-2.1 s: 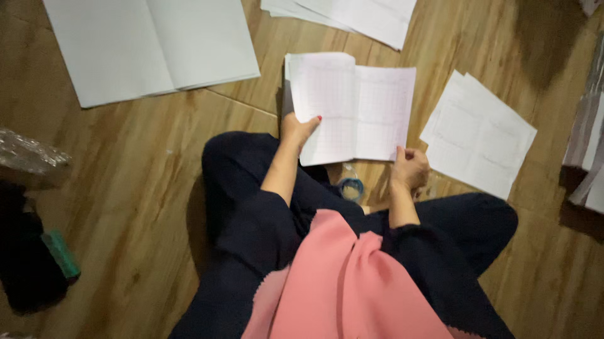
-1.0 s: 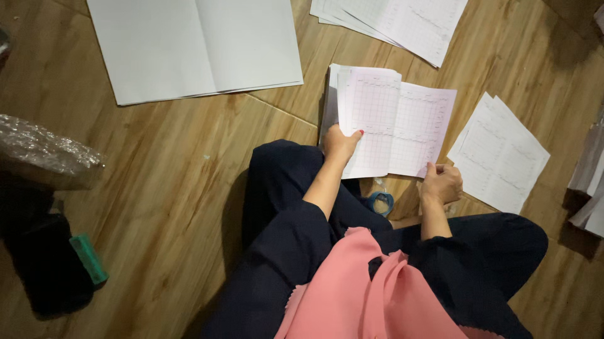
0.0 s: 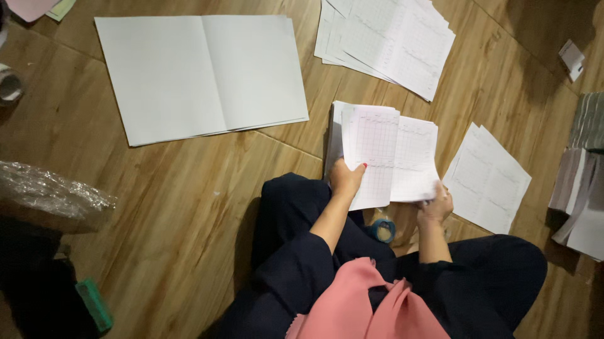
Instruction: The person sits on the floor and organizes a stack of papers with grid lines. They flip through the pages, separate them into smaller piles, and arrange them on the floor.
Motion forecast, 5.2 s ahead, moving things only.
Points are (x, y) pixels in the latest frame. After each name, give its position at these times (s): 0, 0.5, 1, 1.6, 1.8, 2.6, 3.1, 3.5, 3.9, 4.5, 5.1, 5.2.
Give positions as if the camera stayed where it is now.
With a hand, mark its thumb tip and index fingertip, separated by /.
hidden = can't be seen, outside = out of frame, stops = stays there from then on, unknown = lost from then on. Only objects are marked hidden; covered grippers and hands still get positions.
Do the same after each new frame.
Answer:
open booklet of grid-lined pages: (388, 155) (397, 161) (405, 170) (395, 164) (394, 164) (396, 165) (395, 166) (396, 165) (397, 166) (403, 169) stops
right hand: (437, 183)/(438, 188) (454, 205)/(434, 185) (390, 203)/(398, 176) (412, 203)/(438, 196) (409, 207)/(436, 202) (434, 203)/(436, 209) (438, 201)/(442, 207) (436, 202)/(438, 206) (442, 204)/(449, 200) (482, 215)/(449, 188) (468, 204)/(442, 181) (462, 202)/(424, 181)

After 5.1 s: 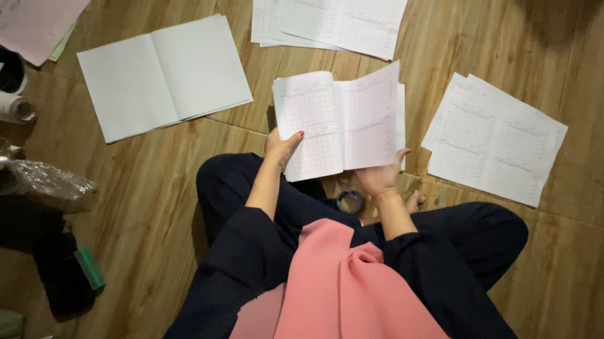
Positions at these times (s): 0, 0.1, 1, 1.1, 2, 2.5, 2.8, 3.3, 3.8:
open booklet of grid-lined pages: (341, 124) (341, 124) (338, 125) (340, 125) (336, 126) (337, 124) (337, 122) (326, 125) (326, 126)
left hand: (307, 135)/(292, 131) (308, 133)/(297, 130) (275, 101)/(296, 119) (286, 118)/(291, 122) (306, 132)/(294, 127) (305, 133)/(293, 127) (303, 134)/(291, 128) (294, 134)/(264, 102) (296, 110)/(301, 114)
right hand: (411, 151)/(378, 132) (404, 150)/(363, 136) (312, 165)/(323, 135) (311, 165)/(323, 136) (376, 173)/(402, 162) (370, 146)/(379, 154) (347, 154)/(367, 149) (321, 177)/(323, 135) (323, 177)/(329, 135)

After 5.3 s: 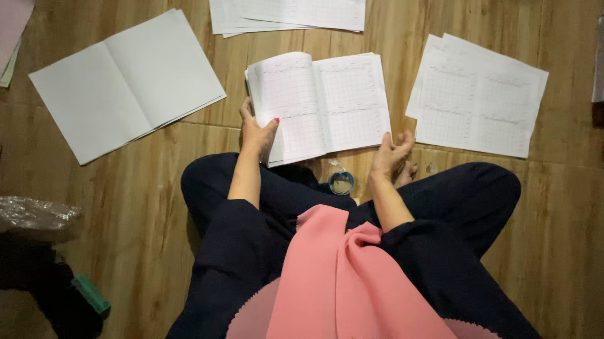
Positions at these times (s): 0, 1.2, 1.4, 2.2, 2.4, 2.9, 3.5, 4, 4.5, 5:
left hand: (279, 126)/(249, 102) (278, 126)/(252, 107) (281, 120)/(258, 107) (280, 121)/(266, 116) (279, 121)/(265, 115) (280, 121)/(261, 115) (276, 118)/(266, 114) stops
right hand: (388, 140)/(409, 137) (320, 151)/(338, 122) (307, 168)/(304, 139) (361, 150)/(390, 136) (361, 150)/(389, 137) (369, 143)/(381, 136) (305, 169)/(303, 136) (334, 147)/(352, 124) (358, 154)/(389, 141) (359, 155)/(389, 140)

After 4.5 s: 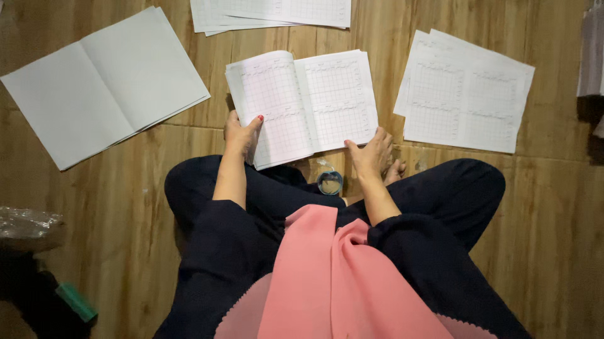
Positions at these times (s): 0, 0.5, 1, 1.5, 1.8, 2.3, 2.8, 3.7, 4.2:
right hand: (348, 150)/(378, 136) (348, 151)/(378, 135) (369, 136)/(374, 140) (369, 135)/(373, 137) (364, 141)/(376, 126) (371, 135)/(375, 138) (367, 123)/(357, 121) (311, 149)/(327, 116) (358, 147)/(384, 134)

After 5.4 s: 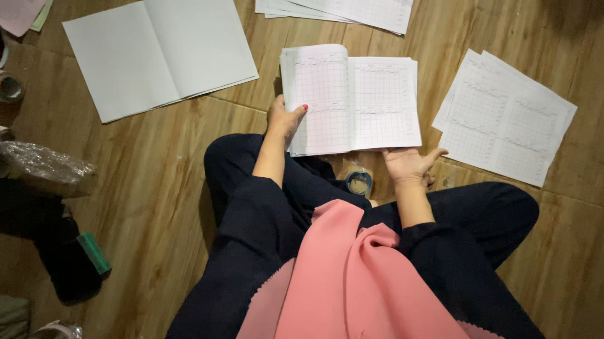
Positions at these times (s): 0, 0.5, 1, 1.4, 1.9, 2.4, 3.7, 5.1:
right hand: (447, 148)/(412, 126) (355, 118)/(358, 100) (326, 135)/(339, 106) (384, 156)/(414, 146) (406, 147)/(418, 151) (409, 145)/(412, 147) (434, 129)/(407, 113) (383, 152)/(414, 144)

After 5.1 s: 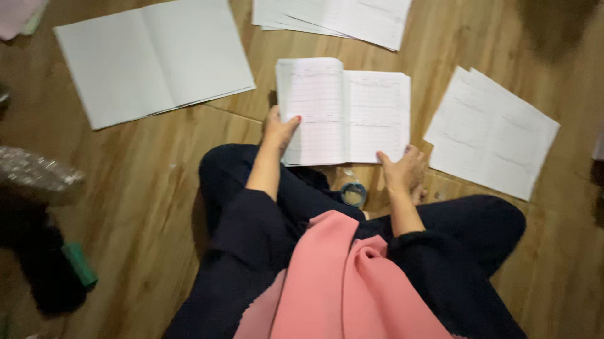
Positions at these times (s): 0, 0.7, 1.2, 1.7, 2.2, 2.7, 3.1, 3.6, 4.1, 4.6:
open booklet of grid-lined pages: (344, 113) (348, 110) (356, 109) (358, 111) (359, 111) (357, 109) (360, 110) stops
left hand: (303, 119)/(291, 112) (302, 111)/(295, 106) (313, 102)/(315, 103) (325, 104)/(324, 106) (311, 107)/(313, 107) (318, 107)/(320, 105) (318, 105)/(320, 104) (323, 105)/(324, 105) (323, 101)/(326, 101) (325, 98)/(329, 101)
right hand: (379, 161)/(409, 154) (329, 162)/(331, 136) (347, 153)/(351, 132) (408, 129)/(383, 126) (426, 126)/(399, 126) stops

